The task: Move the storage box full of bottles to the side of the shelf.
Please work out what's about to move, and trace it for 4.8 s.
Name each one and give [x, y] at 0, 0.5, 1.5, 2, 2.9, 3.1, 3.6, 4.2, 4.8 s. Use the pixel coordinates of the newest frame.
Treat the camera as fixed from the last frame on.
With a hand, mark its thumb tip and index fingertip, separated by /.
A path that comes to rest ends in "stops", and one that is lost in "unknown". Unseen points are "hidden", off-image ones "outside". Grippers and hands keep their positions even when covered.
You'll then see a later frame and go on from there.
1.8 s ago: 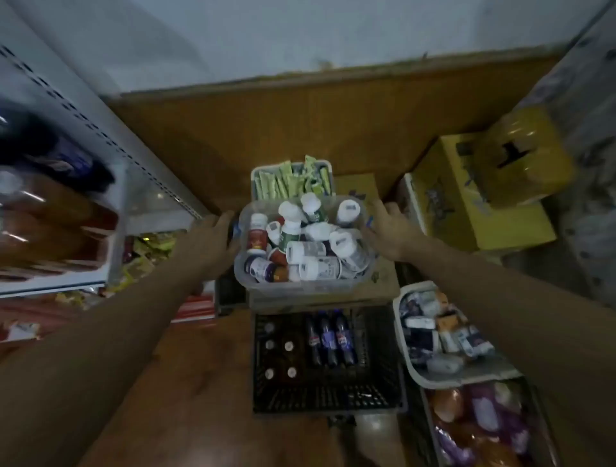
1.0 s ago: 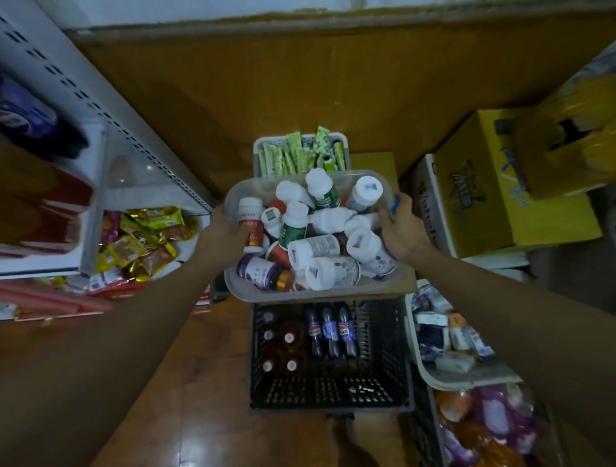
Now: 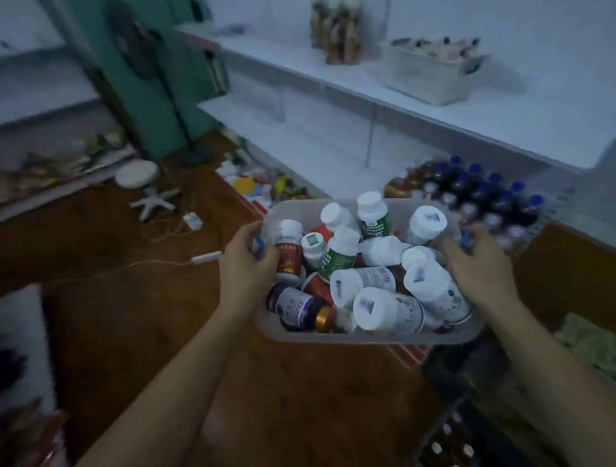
clear plastic storage box with blue handles: [366, 272] [91, 275] outside outside outside outside outside outside outside
left hand: [273, 243]/[264, 221] outside outside outside outside outside outside outside outside
right hand: [447, 235]/[458, 227] [134, 204]/[150, 202] outside outside outside outside outside outside outside

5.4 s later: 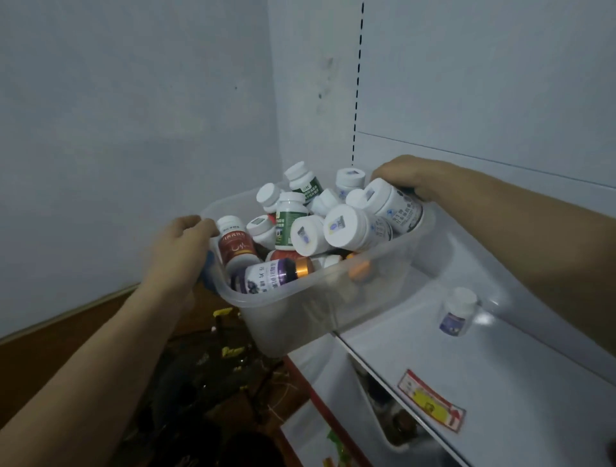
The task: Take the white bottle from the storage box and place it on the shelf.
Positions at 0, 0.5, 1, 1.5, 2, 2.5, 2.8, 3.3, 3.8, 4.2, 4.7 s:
clear plastic storage box with blue handles: [318, 270] [320, 249] [323, 243] [321, 242] [315, 241] [315, 241] [315, 241] [315, 241] [315, 241] hidden hidden
large white pill bottle: [394, 205] [394, 205] [394, 205] [393, 185] [375, 171] [325, 189] [323, 190] [327, 182] [479, 253] outside hidden
large white pill bottle: [356, 229] [356, 229] [356, 229] [356, 229] [356, 229] [356, 229] [366, 195] [439, 196] outside outside hidden
left hand: [216, 232]/[206, 226] [266, 223]/[244, 200] [276, 216]/[264, 199] [269, 211]/[259, 193] [333, 194]/[326, 164] [328, 195]/[318, 178] [328, 196]/[318, 177] [334, 190]/[334, 148] [508, 282]/[516, 254] outside unknown
right hand: [374, 190]/[378, 190] [359, 173]/[367, 177] [368, 161]/[361, 165] [392, 196]/[374, 178] [373, 159]/[374, 132] [382, 200]/[365, 170] [371, 217]/[364, 192] [462, 178]/[439, 187] outside outside unknown

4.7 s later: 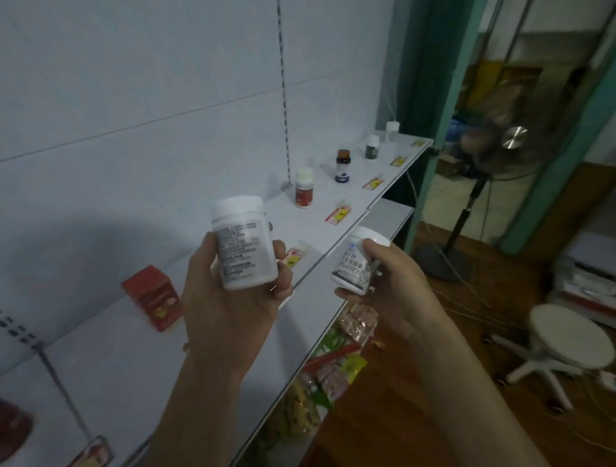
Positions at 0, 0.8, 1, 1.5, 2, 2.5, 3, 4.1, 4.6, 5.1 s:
large white pill bottle: [244, 243] [426, 132] [417, 116] [403, 108] [402, 111] [402, 113] [408, 123] [396, 132] stops
large white pill bottle: [360, 261] [481, 159] [473, 135] [429, 121] [411, 119] [400, 127] stops
left hand: [222, 234]/[270, 225] [440, 115]/[450, 119] [430, 98]/[435, 102] [415, 91]/[422, 92] [415, 93]/[415, 95] [419, 92]/[413, 98] [425, 103]/[414, 109] [402, 146]/[376, 142] [403, 141]/[379, 136] [395, 135]/[373, 128]
right hand: [363, 245]/[355, 241] [486, 149]/[480, 148] [477, 126]/[473, 124] [430, 114]/[423, 116] [410, 114]/[404, 111] [404, 128]/[395, 122] [422, 100]/[409, 99] [410, 122]/[401, 118] [409, 117]/[395, 109] [391, 132]/[376, 122]

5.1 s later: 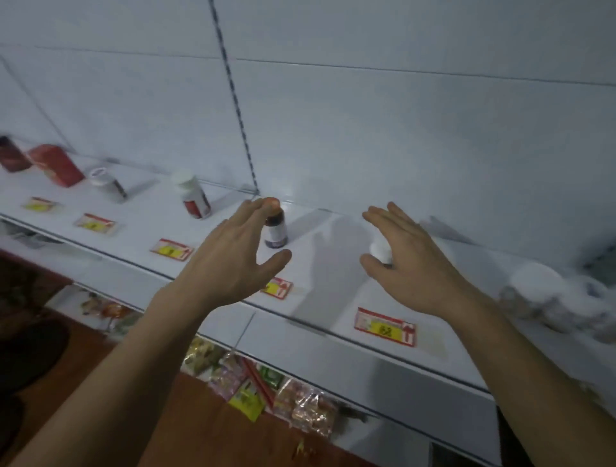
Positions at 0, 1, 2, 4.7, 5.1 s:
left hand: [291, 248]/[271, 198] outside outside unknown
right hand: [363, 251]/[366, 209] outside outside outside outside

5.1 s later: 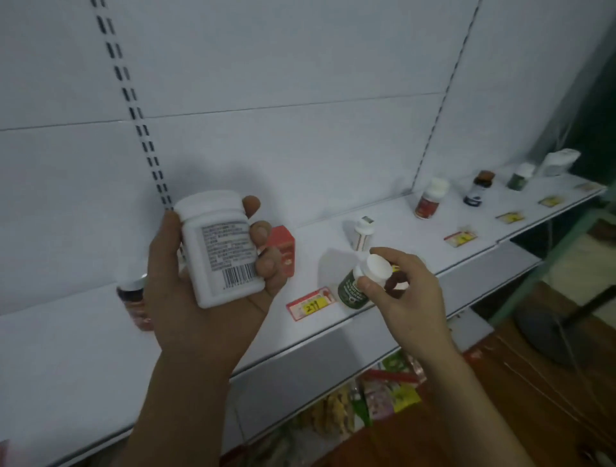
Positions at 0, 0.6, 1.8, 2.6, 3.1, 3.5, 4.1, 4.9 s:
large white pill bottle: hidden [455, 189] [568, 139] [611, 147] [611, 152] [593, 168] [591, 166] hidden
white bottle with green label: [363, 281] [509, 258] [553, 173] [541, 175] [533, 177] [533, 177] [533, 177] hidden
right hand: [361, 280]/[372, 253] [504, 261]/[516, 242] [553, 173]/[546, 161] [615, 134]/[600, 134] [606, 158]/[595, 147] [588, 174]/[575, 165] [589, 165]/[574, 155] [550, 192]/[515, 169]

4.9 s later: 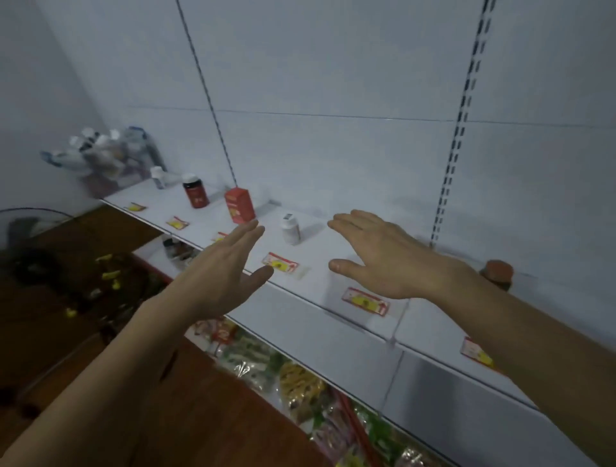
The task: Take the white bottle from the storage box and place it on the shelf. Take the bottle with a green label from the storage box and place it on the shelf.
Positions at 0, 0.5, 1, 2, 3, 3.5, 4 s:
white bottle with green label: hidden hidden [35, 124] [57, 136] [38, 127] [39, 129] [37, 121]
white bottle with green label: hidden hidden [94, 135] [94, 135] [87, 137] [83, 139] [103, 124]
left hand: [274, 266]/[264, 221] [96, 238]/[84, 207] [34, 174]/[22, 153] [63, 141]/[64, 135] [54, 131]/[53, 128] [50, 126]/[57, 131] [39, 113]/[58, 118]
right hand: [330, 258]/[330, 215] [140, 219]/[143, 193] [99, 164]/[106, 152] [69, 142]/[65, 135] [86, 141]/[87, 131] [75, 140]/[77, 131] [88, 122]/[94, 113]

